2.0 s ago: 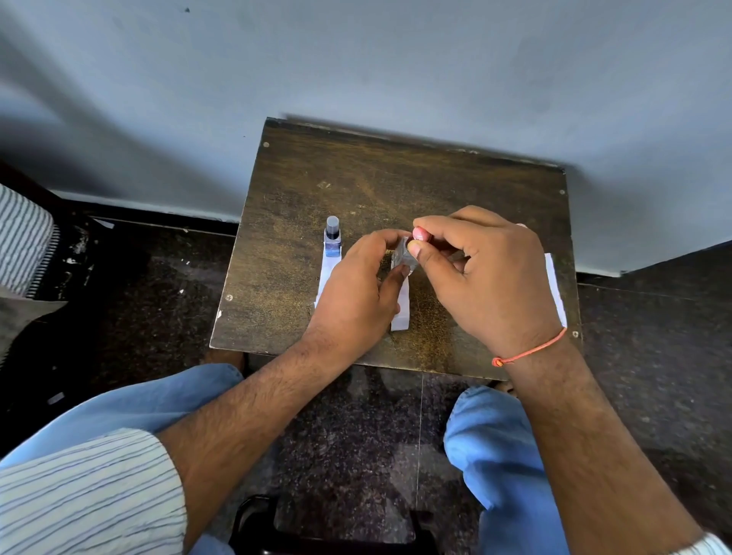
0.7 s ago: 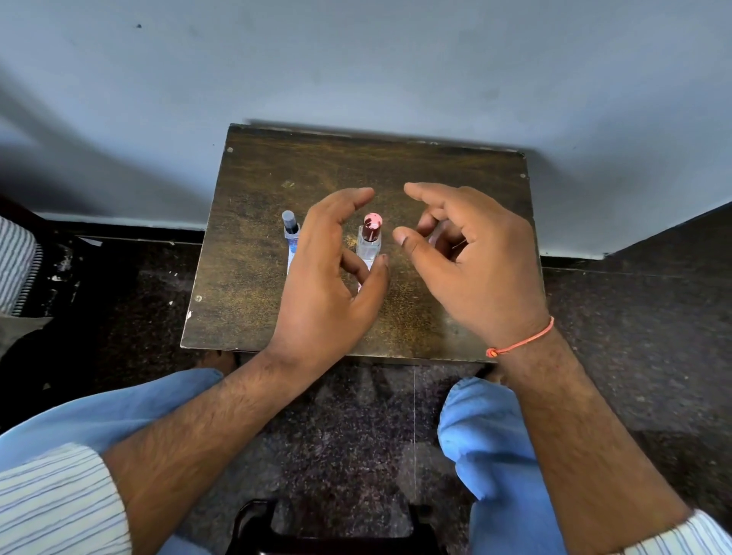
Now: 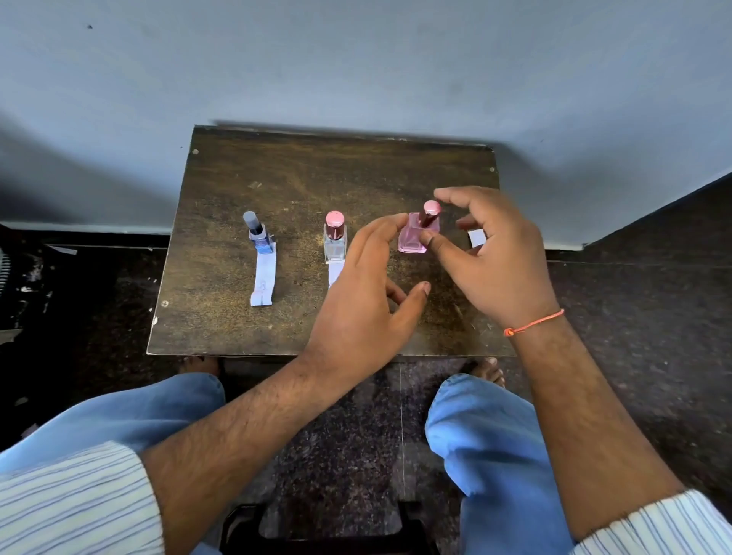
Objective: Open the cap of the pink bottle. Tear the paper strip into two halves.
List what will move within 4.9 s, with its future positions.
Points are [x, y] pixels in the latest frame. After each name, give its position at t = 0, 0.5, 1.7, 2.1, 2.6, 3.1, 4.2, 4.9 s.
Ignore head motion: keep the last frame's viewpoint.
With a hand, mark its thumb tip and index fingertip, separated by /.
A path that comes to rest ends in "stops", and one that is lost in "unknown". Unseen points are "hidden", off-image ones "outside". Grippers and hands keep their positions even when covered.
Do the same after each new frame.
pink glass perfume bottle: [416, 233] [418, 235] [416, 291] [416, 283] [405, 286] [402, 282] [426, 271] [428, 275]
metallic pink bottle cap: [430, 212] [432, 216] [432, 225] [447, 204] [418, 206] [408, 204] stops
white paper strip: [477, 238] [477, 238] [477, 238] [477, 238] [477, 238] [477, 238] [477, 238] [477, 260]
left hand: [426, 284]/[404, 216] [416, 275]/[385, 213] [416, 302]/[419, 286] [410, 296]/[412, 278] [397, 299]/[404, 280] [392, 294]/[394, 276] [431, 280]/[435, 251] [434, 295]/[429, 232]
right hand: [429, 234]/[441, 193] [429, 236]/[429, 209] [435, 224]/[428, 212] [450, 200]/[439, 185] [420, 211]/[414, 192] [417, 217]/[414, 181] [475, 276]/[485, 258] [459, 254]/[471, 260]

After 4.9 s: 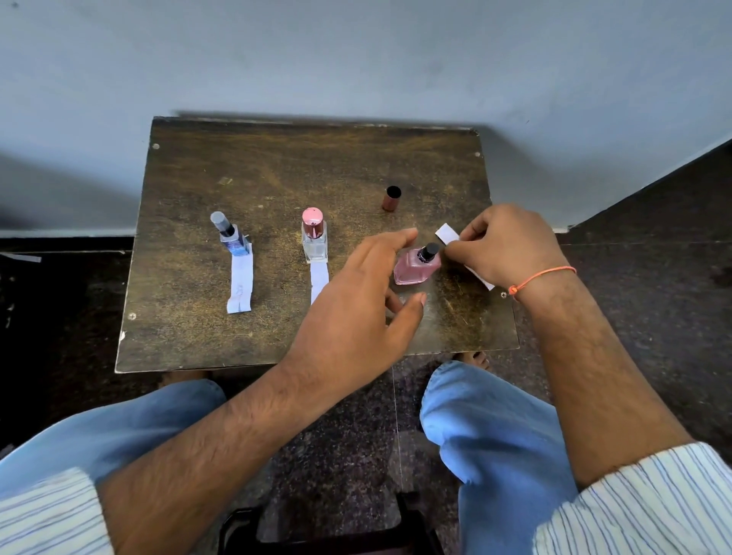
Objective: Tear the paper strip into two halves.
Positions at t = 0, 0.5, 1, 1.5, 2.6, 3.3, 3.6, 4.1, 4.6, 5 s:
white paper strip: [465, 256] [463, 266] [305, 354] [270, 369] [101, 358] [125, 354] [136, 350] [111, 356] [116, 362] [125, 361]
left hand: [421, 295]/[412, 227] [403, 307]/[394, 239] unknown
right hand: [445, 246]/[458, 253] [449, 245]/[456, 230] [336, 347]/[302, 290] [328, 348]/[294, 239] [348, 293]/[326, 264] [349, 288]/[328, 266] [350, 288]/[330, 269] [348, 285]/[328, 263] [348, 288]/[331, 269] [349, 291]/[335, 270]

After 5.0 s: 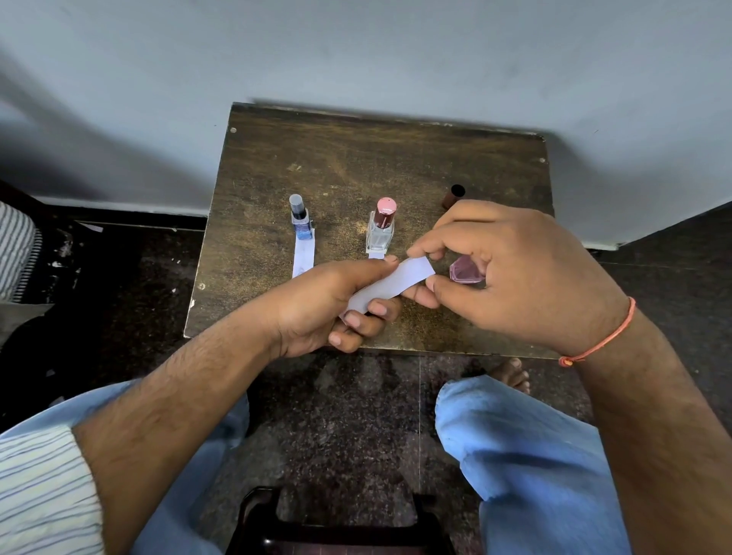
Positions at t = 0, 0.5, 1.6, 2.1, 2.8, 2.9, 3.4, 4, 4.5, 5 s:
white paper strip: [391, 284] [387, 276] [410, 275] [408, 277] [382, 298] [399, 293] [421, 330] [443, 306] [435, 313] [439, 328]
white paper strip: hidden hidden [382, 248] [381, 248] [395, 253] [403, 259] [420, 274] [384, 290] [386, 298] [421, 282]
left hand: [398, 264]/[432, 303] [392, 251]/[411, 288] [405, 271]/[400, 290] [406, 272]/[392, 288] [408, 273]/[422, 295] [417, 288]/[430, 308] [418, 312]/[435, 340] [405, 271]/[402, 312] [402, 278]/[442, 314] [405, 256]/[442, 327]
right hand: [428, 278]/[409, 259] [435, 265]/[411, 247] [431, 273]/[432, 264] [424, 274]/[412, 242] [426, 278]/[428, 264] [430, 286]/[429, 260] [422, 334]/[418, 299] [464, 275]/[455, 256] [442, 240]/[437, 248] [451, 251]/[465, 256]

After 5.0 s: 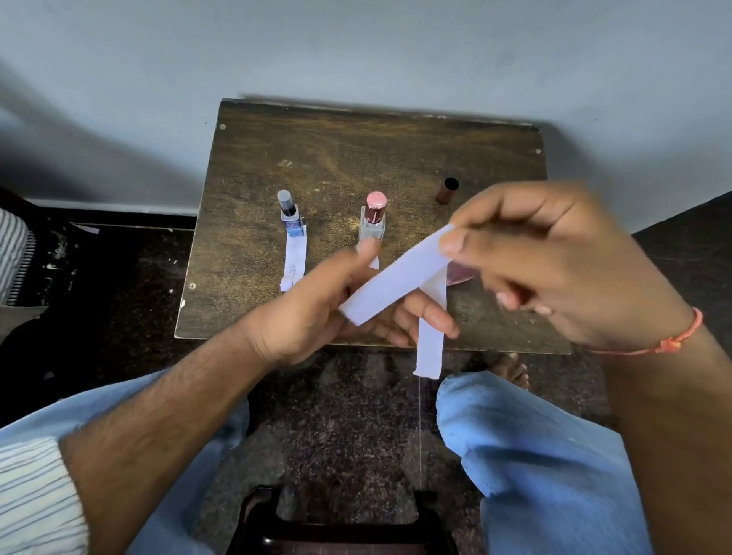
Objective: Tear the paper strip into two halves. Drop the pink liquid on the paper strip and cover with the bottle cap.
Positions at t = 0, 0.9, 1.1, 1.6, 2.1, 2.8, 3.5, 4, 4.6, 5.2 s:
pink glass perfume bottle: [460, 274] [460, 274] [460, 274] [460, 274] [492, 245] [514, 216] [491, 211] [489, 212] [495, 237] [480, 239]
white paper strip: [431, 324] [426, 283] [425, 284] [422, 279] [428, 279] [427, 278] [423, 269] stops
white paper strip: [397, 276] [511, 214] [474, 230] stops
left hand: [394, 251]/[436, 323] [425, 325]/[444, 285] [419, 328]/[442, 285] [419, 318]/[442, 271] [424, 321]/[450, 273] [419, 321]/[447, 271] [414, 309]/[445, 258] stops
right hand: [440, 245]/[455, 249] [547, 204]/[544, 195] [543, 205]/[546, 186] [470, 293]/[457, 246] [478, 252]/[474, 241] [489, 217]/[476, 188] [459, 227]/[447, 193] [452, 241]/[467, 205] [466, 196]/[447, 219] [465, 177]/[464, 249]

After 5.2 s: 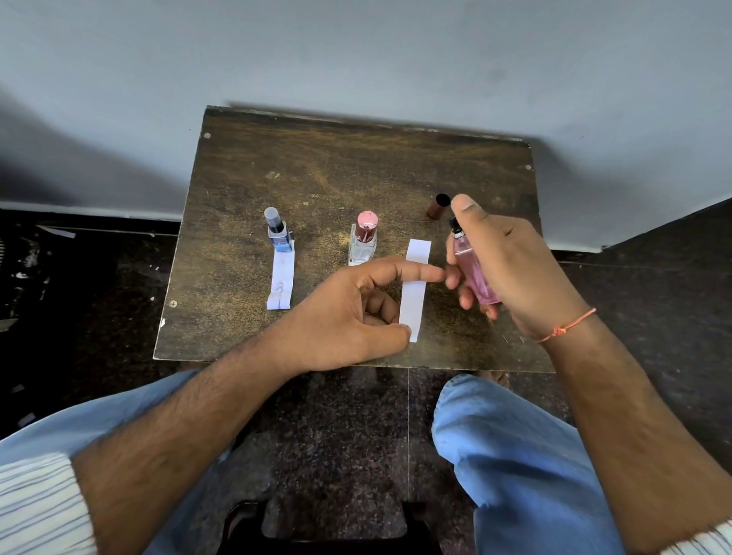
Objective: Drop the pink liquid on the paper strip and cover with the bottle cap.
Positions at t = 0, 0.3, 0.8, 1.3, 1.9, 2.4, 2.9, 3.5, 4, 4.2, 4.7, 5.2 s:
pink glass perfume bottle: [475, 269] [458, 266] [456, 270] [466, 268] [473, 264] [508, 271] [488, 304] [484, 305] [477, 293] [479, 293] [481, 254] [474, 246]
white paper strip: [414, 291] [413, 290] [409, 293] [415, 294] [424, 294] [430, 287] [455, 287] [453, 293] [437, 288] [440, 289] [441, 283] [442, 279]
left hand: [406, 334]/[438, 274] [407, 332]/[439, 272] [406, 334]/[436, 275] [404, 334]/[436, 279] [411, 337]/[443, 277] [420, 334]/[441, 255] [433, 334]/[453, 248] [438, 322]/[443, 295] [432, 337]/[433, 284] [438, 338]/[439, 281] [436, 339]/[442, 283] [444, 330]/[438, 271]
right hand: [458, 199]/[455, 269] [438, 212]/[457, 273] [434, 221]/[461, 275] [444, 217]/[476, 276] [450, 208]/[461, 271] [463, 259]/[469, 257] [436, 272]/[442, 284] [441, 270]/[452, 286] [436, 269]/[444, 281] [438, 268]/[445, 280] [447, 248]/[439, 246] [441, 245]/[445, 233]

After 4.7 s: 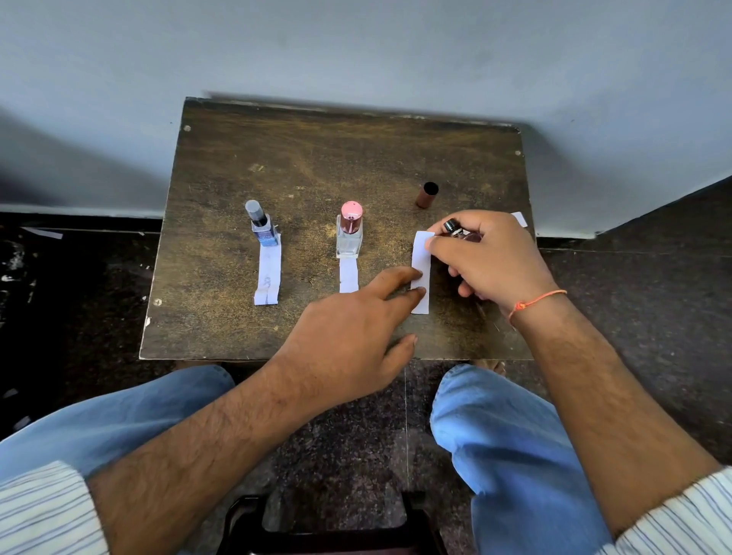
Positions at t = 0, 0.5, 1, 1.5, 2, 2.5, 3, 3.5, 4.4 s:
pink glass perfume bottle: [470, 243] [463, 234] [462, 209] [463, 202] [460, 214] [445, 263] [431, 255] [433, 263] [439, 254]
metallic pink bottle cap: [427, 195] [427, 195] [427, 195] [420, 185] [412, 187] [465, 174] [489, 187] [453, 228] [461, 213]
left hand: [426, 330]/[431, 274] [434, 321]/[426, 262] [431, 311]/[427, 265] [423, 301]/[423, 263] [443, 288]/[436, 251] [444, 280]/[436, 277] [435, 271]/[432, 259] [437, 279]/[429, 277] [443, 283]/[440, 259]
right hand: [436, 238]/[428, 235] [430, 235]/[433, 222] [423, 196]/[437, 192] [419, 189]/[423, 183] [414, 190]/[417, 187] [467, 177]/[464, 178] [481, 188]/[484, 178] [455, 219]/[444, 205] [451, 263]/[447, 239]

